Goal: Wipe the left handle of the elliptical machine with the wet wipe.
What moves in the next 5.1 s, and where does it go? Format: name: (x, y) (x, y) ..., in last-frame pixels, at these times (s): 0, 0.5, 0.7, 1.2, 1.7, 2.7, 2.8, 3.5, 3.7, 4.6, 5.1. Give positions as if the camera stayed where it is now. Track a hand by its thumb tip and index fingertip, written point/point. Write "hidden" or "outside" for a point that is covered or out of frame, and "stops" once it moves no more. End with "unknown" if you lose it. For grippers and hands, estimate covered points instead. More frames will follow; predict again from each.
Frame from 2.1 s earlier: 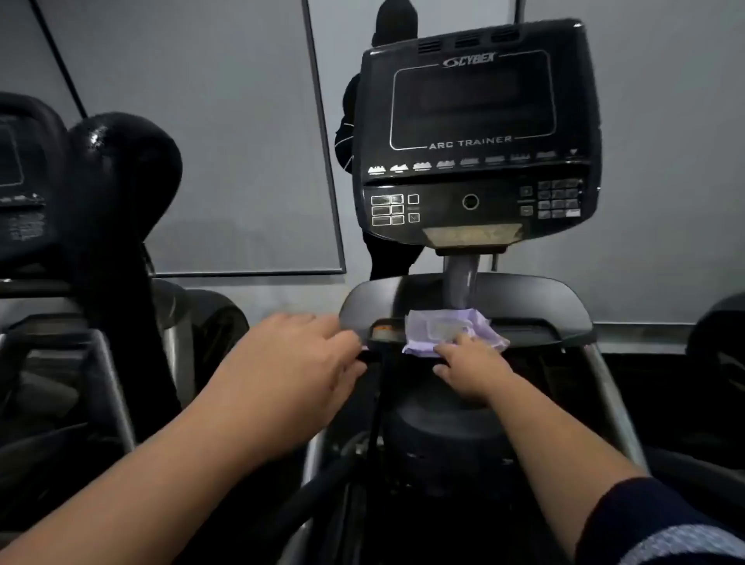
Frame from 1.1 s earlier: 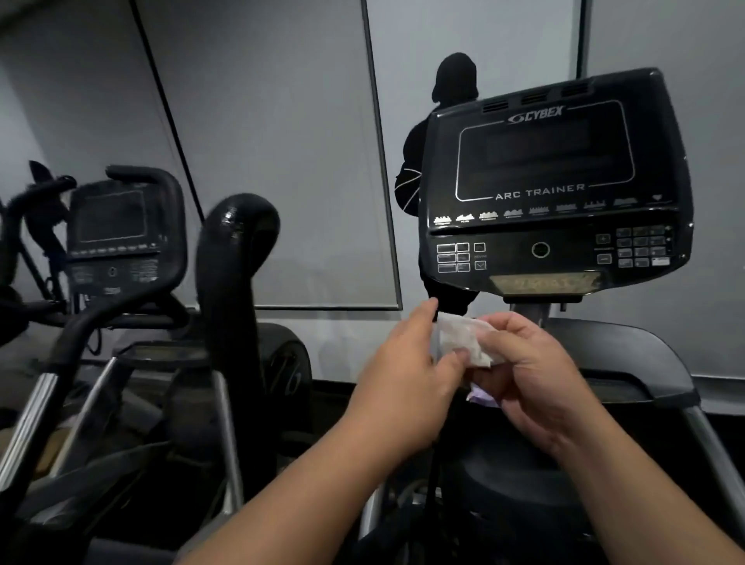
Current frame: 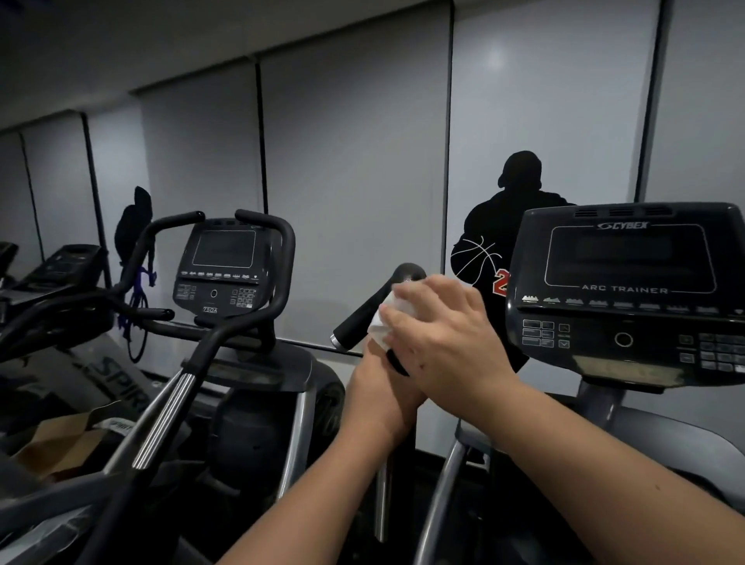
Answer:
white wet wipe: (390, 319) (393, 285) (395, 291) (386, 296) (386, 289) (410, 260) (393, 269) (409, 255) (411, 256) (408, 256) (398, 252)
left hand: (432, 362)/(425, 342) (427, 362)/(399, 345) (428, 365)/(402, 349) (427, 366)/(401, 353) (427, 364)/(399, 357) (426, 363)/(402, 358) (427, 364)/(401, 357) (428, 366)/(404, 357) (429, 365)/(403, 356) (430, 365)/(403, 356) (430, 365)/(402, 349)
right hand: (399, 336)/(396, 315) (406, 279)/(412, 287) (406, 288)/(414, 296) (399, 289)/(401, 291) (396, 284)/(391, 290) (423, 264)/(409, 266) (407, 275)/(397, 279) (429, 266)/(407, 257) (418, 267)/(409, 260) (428, 271)/(405, 268) (397, 252)/(400, 270)

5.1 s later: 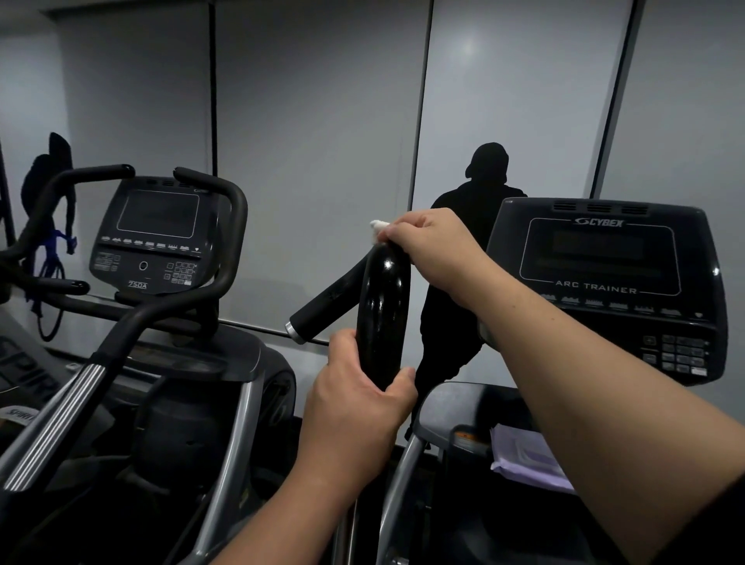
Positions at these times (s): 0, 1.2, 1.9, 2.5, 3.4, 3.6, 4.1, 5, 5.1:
white wet wipe: (380, 227) (376, 227) (367, 237) (380, 237) (368, 237) (360, 255) (357, 258) (348, 273) (355, 280)
left hand: (414, 367)/(381, 346) (412, 364)/(382, 349) (363, 260)/(380, 222) (371, 245)/(380, 243) (382, 257)/(370, 257) (367, 265)/(362, 265) (352, 268)/(353, 273) (341, 277)/(342, 284) (350, 283)/(351, 287)
right hand: (379, 227)/(380, 249) (373, 235)/(399, 270) (364, 248)/(378, 245) (369, 259)/(400, 249) (404, 253)/(395, 252) (403, 256)/(394, 254) (404, 255)/(397, 254) (384, 256)/(398, 251) (384, 255)/(398, 252)

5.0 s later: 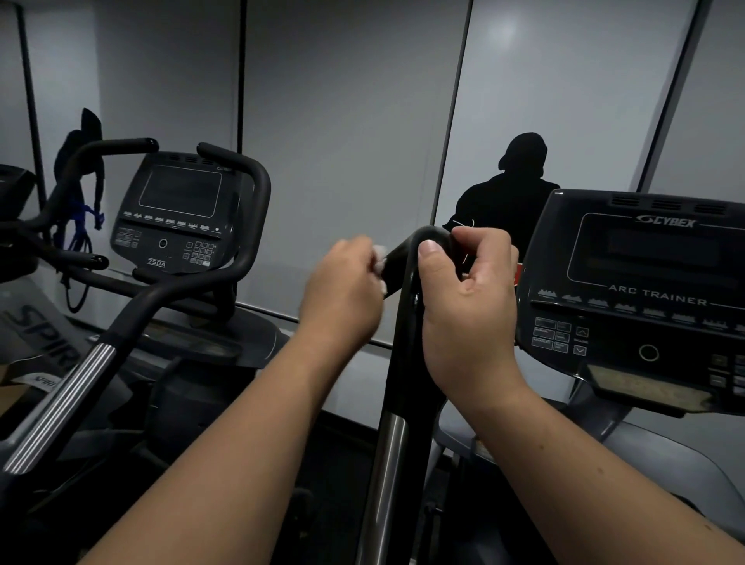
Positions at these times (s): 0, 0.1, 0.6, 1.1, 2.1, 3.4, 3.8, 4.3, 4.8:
white wet wipe: (380, 261) (387, 269) (331, 285) (348, 294) (344, 283) (325, 304) (366, 289) (326, 288) (319, 297)
left hand: (370, 265)/(373, 273) (380, 273)/(382, 277) (324, 296)/(334, 294) (336, 311)/(341, 306) (337, 322)/(349, 311) (314, 326)/(325, 319) (346, 307)/(357, 301) (322, 293)/(324, 293) (307, 297)/(318, 298)

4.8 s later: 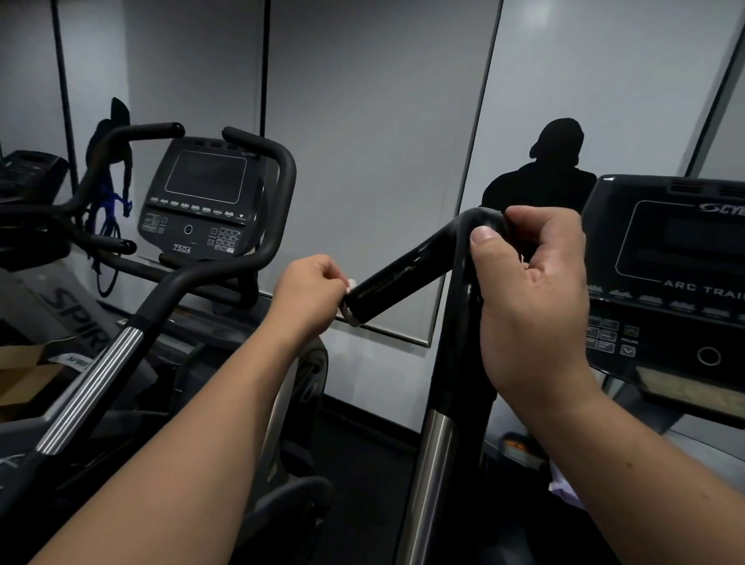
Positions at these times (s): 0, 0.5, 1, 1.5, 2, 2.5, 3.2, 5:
white wet wipe: (350, 285) (347, 295) (352, 328) (377, 327) (357, 276) (374, 273) hidden hidden
left hand: (338, 285)/(349, 286) (332, 302)/(349, 291) (354, 337)/(352, 308) (376, 338)/(373, 315) (355, 285)/(353, 275) (360, 277)/(383, 268) (376, 267)/(399, 256) (390, 291)/(379, 293)
right hand: (488, 230)/(501, 219) (484, 226)/(500, 216) (484, 227)/(495, 219) (489, 230)/(502, 220) (490, 230)/(504, 217) (489, 231)/(501, 218) (488, 233)/(497, 221) (442, 280)/(433, 277)

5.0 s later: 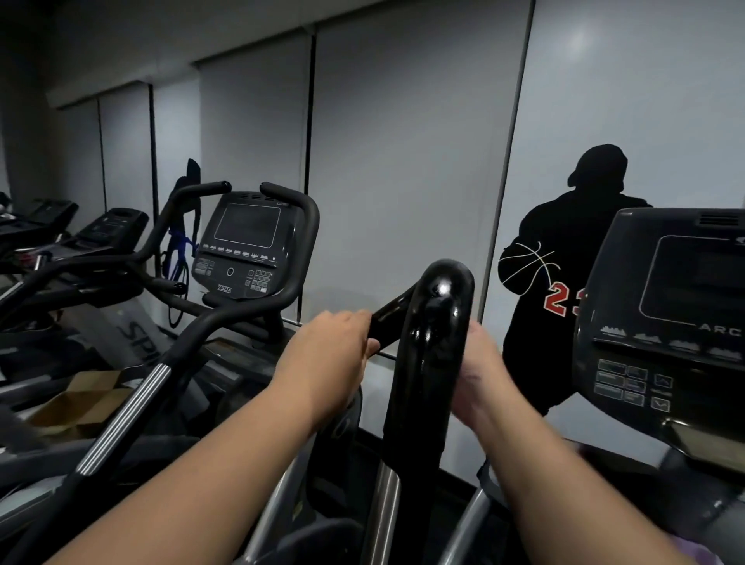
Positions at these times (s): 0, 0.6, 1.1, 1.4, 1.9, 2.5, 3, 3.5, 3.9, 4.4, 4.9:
white wet wipe: hidden hidden hidden hidden hidden (466, 302) (470, 267) (466, 261) (467, 264) (466, 284) (453, 294)
left hand: (375, 337)/(367, 338) (372, 329)/(365, 331) (371, 333)/(367, 329) (372, 333)/(369, 330) (374, 334)/(366, 334) (367, 340)/(361, 338) (371, 339)/(364, 341) (371, 338)/(367, 334) (368, 336)/(366, 332) (370, 339)/(368, 330) (412, 252)/(428, 278)
right hand: (428, 326)/(420, 323) (407, 358)/(409, 353) (425, 329)/(419, 345) (410, 339)/(419, 346) (412, 339)/(407, 344) (449, 303)/(458, 296) (464, 277)/(453, 271) (476, 272)/(454, 257) (483, 277)/(456, 257) (474, 295)/(458, 277) (457, 315)/(445, 294)

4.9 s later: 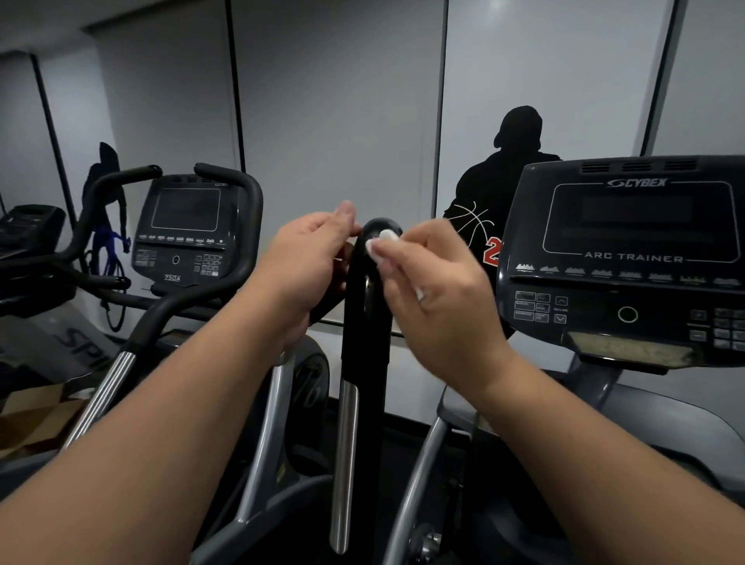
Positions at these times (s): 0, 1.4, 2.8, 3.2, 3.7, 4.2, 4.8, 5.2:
white wet wipe: (383, 242) hidden (374, 287) (383, 334) (370, 363) (333, 464) (357, 394) (367, 375)
left hand: (349, 213)/(365, 234) (399, 355)/(378, 336) (412, 384)/(388, 363) (410, 413)/(385, 377) (342, 344)/(364, 318) (413, 287)/(390, 209) (410, 286)/(402, 225) (411, 287)/(386, 211)
right hand: (388, 258)/(377, 244) (361, 291)/(361, 294) (399, 290)/(386, 281) (401, 351)/(385, 339) (391, 367)/(391, 375) (352, 464)/(357, 481) (361, 393)/(380, 408) (375, 383)/(380, 384)

